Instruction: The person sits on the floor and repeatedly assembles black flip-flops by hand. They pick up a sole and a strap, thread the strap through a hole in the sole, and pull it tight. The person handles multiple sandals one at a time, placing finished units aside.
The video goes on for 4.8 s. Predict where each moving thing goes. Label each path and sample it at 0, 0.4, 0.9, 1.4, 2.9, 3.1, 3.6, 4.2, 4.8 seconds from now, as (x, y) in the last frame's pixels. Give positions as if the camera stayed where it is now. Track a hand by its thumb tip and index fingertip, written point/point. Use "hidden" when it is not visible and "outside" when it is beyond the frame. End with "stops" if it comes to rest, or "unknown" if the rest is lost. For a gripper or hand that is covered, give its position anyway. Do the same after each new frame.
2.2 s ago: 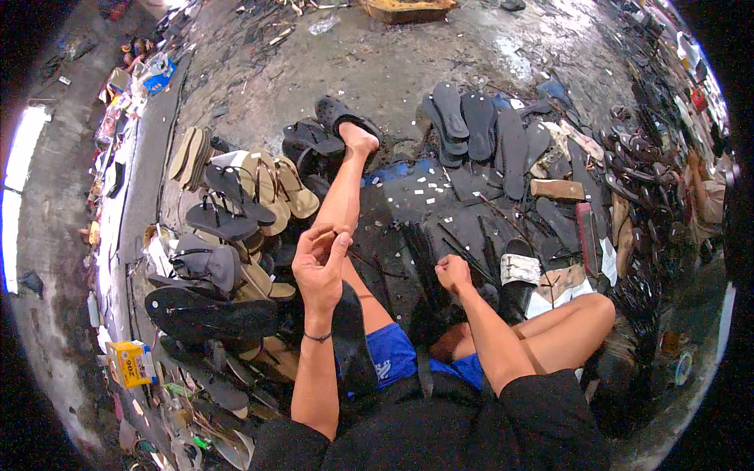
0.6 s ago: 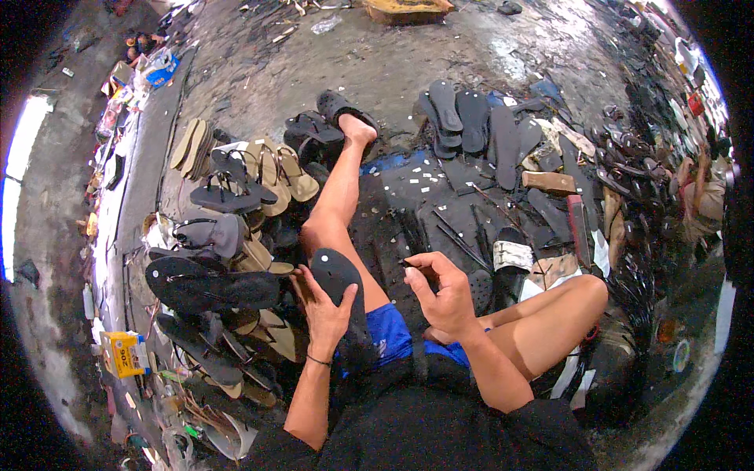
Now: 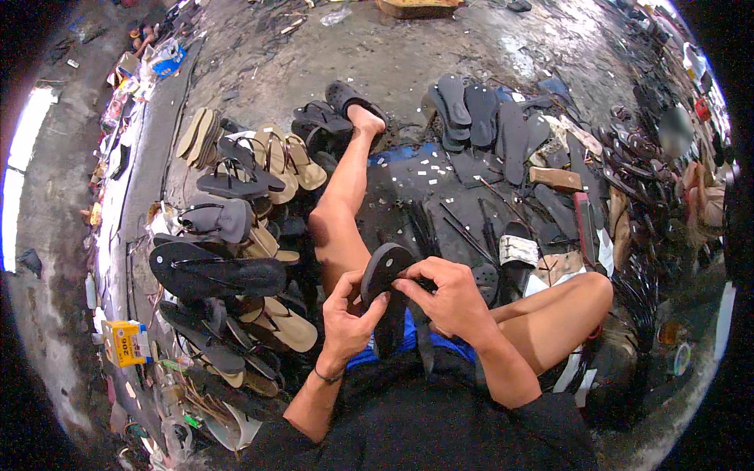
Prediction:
black flip-flop sole: (386, 297) (382, 291) (396, 296) (425, 306) (397, 224) (396, 227) (410, 270) (397, 307) (409, 305)
black flip-flop strap: (415, 281) (398, 276) (414, 278) (443, 302) (441, 199) (439, 193) (492, 239) (422, 301) (429, 295)
left hand: (387, 296)/(376, 274) (376, 287)/(373, 272) (392, 292)/(394, 269) (418, 305)/(414, 289) (413, 278)/(403, 251) (413, 278)/(404, 253) (371, 304)/(364, 275) (401, 307)/(395, 295) (402, 299)/(398, 279)
right hand: (402, 285)/(408, 276) (387, 281)/(392, 273) (410, 286)/(414, 277) (439, 299)/(439, 288) (428, 271)/(438, 268) (427, 273)/(435, 271) (494, 227)/(491, 213) (426, 303)/(429, 296) (427, 305)/(437, 281)

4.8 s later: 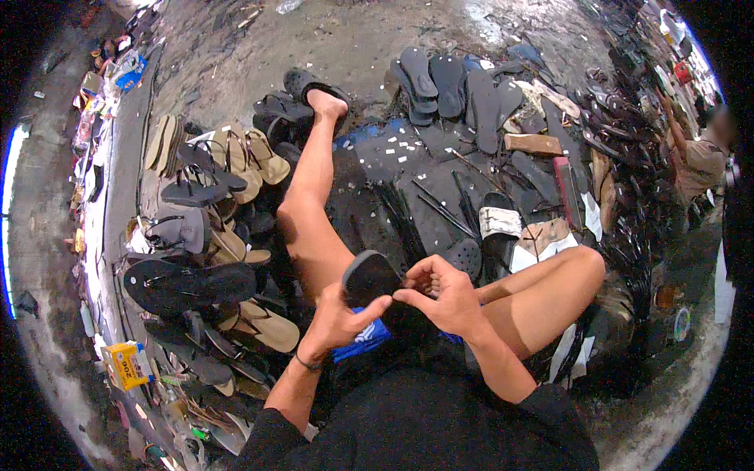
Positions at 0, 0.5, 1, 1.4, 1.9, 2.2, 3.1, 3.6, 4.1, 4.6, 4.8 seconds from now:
black flip-flop sole: (386, 299) (424, 261) (382, 205) (321, 138) (273, 130) stops
black flip-flop strap: (406, 286) (427, 215) (377, 167) (316, 122) (270, 125) stops
black flip-flop sole: (483, 112) (483, 112) (483, 112) (483, 112) (393, 138) (324, 278) (327, 287) stops
black flip-flop strap: hidden hidden hidden hidden hidden hidden (399, 221) (401, 212) (376, 230) (374, 231) (380, 241)
left hand: (377, 293)/(371, 273) (396, 298)/(406, 288) (390, 209)/(382, 194) (326, 142)/(316, 134) (344, 142)/(318, 125) (309, 260)/(268, 236) (306, 167)/(290, 150) (316, 201)/(308, 188) (346, 197)/(338, 183) (361, 231)/(355, 215) (323, 255)/(295, 238)
right hand: (405, 297)/(414, 271) (429, 207)/(425, 193) (410, 215)/(401, 208) (402, 158)/(404, 150) (419, 179)/(414, 178) (451, 221)/(454, 214) (408, 220)/(416, 217) (408, 215)/(412, 212) (390, 236)/(389, 228) (377, 240)/(373, 220) (377, 248)/(375, 238)

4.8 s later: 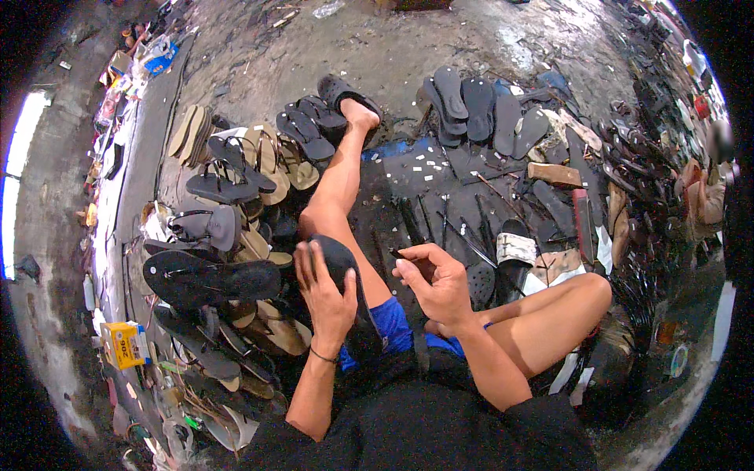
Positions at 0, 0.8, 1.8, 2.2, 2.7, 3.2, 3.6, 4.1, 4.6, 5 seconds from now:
black flip-flop sole: (350, 299) (371, 306) (380, 310) (383, 310) (434, 317) (406, 297) (370, 238) (387, 228) (396, 235) (399, 236)
black flip-flop strap: (404, 258) (405, 287) (408, 296) (409, 293) (450, 316) (457, 273) (401, 229) (428, 199) (432, 202) (435, 217)
left hand: (345, 265)/(320, 246) (377, 306)/(367, 280) (388, 305)/(384, 283) (389, 305)/(396, 279) (416, 327)/(413, 310) (373, 340)/(371, 318) (381, 290)/(373, 267) (408, 287)/(394, 259) (411, 288)/(403, 261) (401, 290)/(392, 265)
right hand: (401, 265)/(400, 254) (391, 291)/(400, 283) (401, 298)/(405, 292) (408, 296)/(411, 289) (439, 315)/(442, 304) (462, 270)/(469, 265) (426, 291)/(426, 284) (425, 269)/(432, 267) (421, 284)/(431, 280) (432, 271)/(441, 242)

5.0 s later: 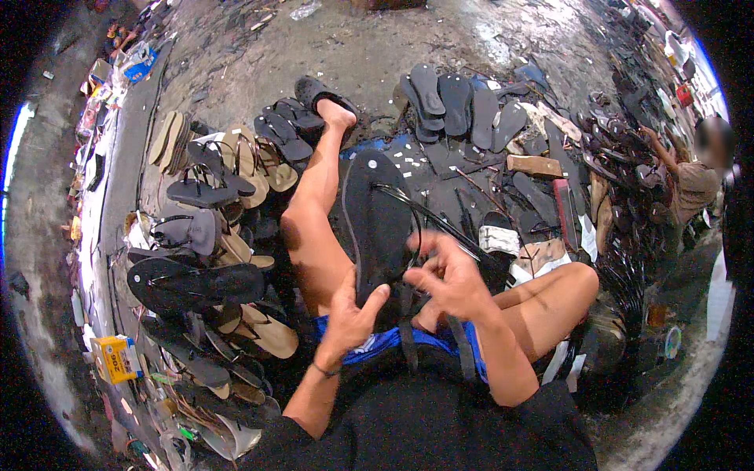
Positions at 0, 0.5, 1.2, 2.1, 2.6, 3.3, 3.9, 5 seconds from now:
black flip-flop sole: (379, 232) (347, 289) (379, 314) (426, 260) (421, 274) (306, 145) (283, 132) (283, 132)
black flip-flop strap: (415, 212) (433, 289) (408, 309) (464, 231) (429, 230) (296, 128) (283, 122) (283, 122)
black flip-flop sole: (455, 105) (455, 105) (455, 105) (455, 105) (455, 105) (455, 105) (455, 116) (329, 302)
left hand: (385, 287)/(374, 262) (318, 281)/(309, 275) (383, 321)/(378, 304) (398, 313)/(398, 280) (421, 301)/(418, 275) (321, 153)/(289, 140) (369, 177)/(341, 151) (384, 224)/(378, 211)
right hand: (415, 266)/(422, 236) (448, 254)/(446, 238) (406, 310)/(410, 305) (452, 223)/(460, 207) (426, 220)/(429, 200) (402, 182)/(401, 179) (434, 153)/(452, 145) (404, 220)/(408, 220)

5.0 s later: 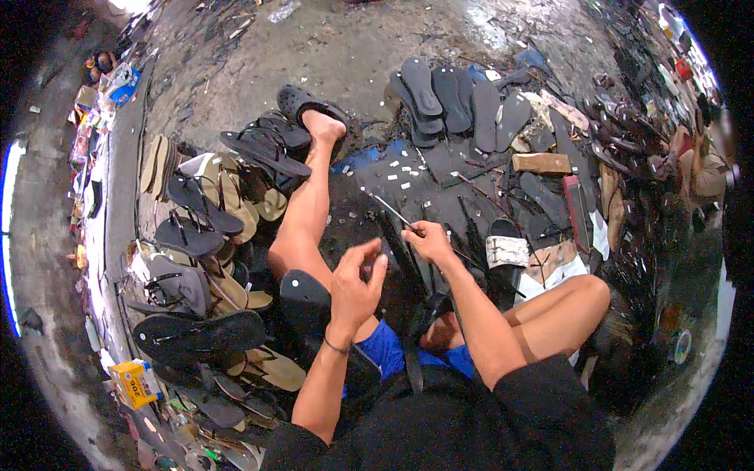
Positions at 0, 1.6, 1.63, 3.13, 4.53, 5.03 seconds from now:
black flip-flop sole: (320, 330) (320, 330) (320, 330) (357, 341) (373, 348) (384, 350)
black flip-flop strap: hidden (404, 309) (405, 309) (390, 330) (392, 330) (404, 336)
left hand: (381, 254)/(374, 239) (369, 269)/(364, 249) (372, 270)/(366, 250) (359, 341)/(346, 319) (374, 347)/(374, 325) (383, 352)/(386, 333)
right hand: (405, 236)/(410, 234) (418, 315)/(414, 302) (418, 315)/(415, 302) (378, 335)/(384, 323) (398, 335)/(395, 326) (410, 343)/(400, 330)

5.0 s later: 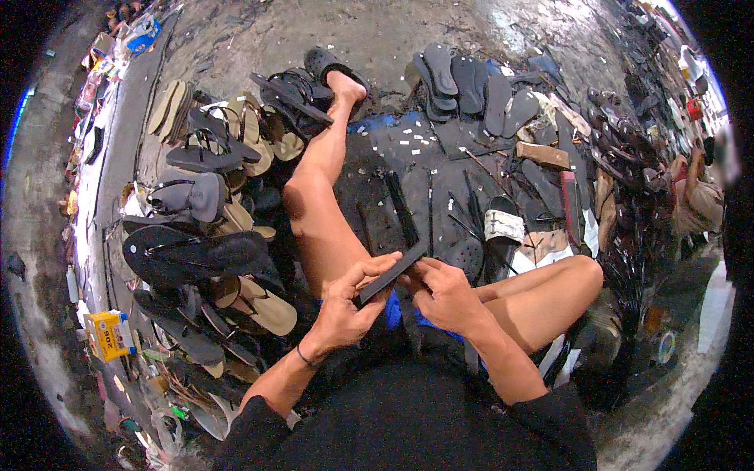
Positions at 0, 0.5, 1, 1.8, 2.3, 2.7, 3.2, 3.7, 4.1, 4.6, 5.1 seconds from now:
black flip-flop sole: (386, 292) (428, 311) (392, 244) (372, 199) (386, 209) (392, 215) (354, 236) (375, 278) (386, 282) (396, 279) (434, 241)
black flip-flop strap: (410, 277) (454, 311) (427, 223) (419, 167) (427, 168) (433, 197) (440, 240) (413, 268) (418, 278) (424, 268) (473, 210)
left hand: (388, 290)/(395, 267) (412, 321)/(414, 299) (393, 295)/(378, 273) (395, 264)/(374, 225) (392, 263)/(385, 228) (378, 268)/(376, 229) (310, 261)/(295, 229) (383, 282)/(379, 251) (391, 283)/(388, 247) (396, 287)/(398, 244) (386, 282)/(391, 253)
right hand: (414, 285)/(406, 270) (441, 308)/(436, 290) (438, 235)/(439, 229) (411, 258)/(422, 256) (414, 254)/(417, 245) (422, 245)/(430, 207) (498, 209)/(488, 199) (409, 269)/(412, 260) (411, 279)/(417, 274) (416, 275)/(418, 261) (484, 204)/(485, 191)

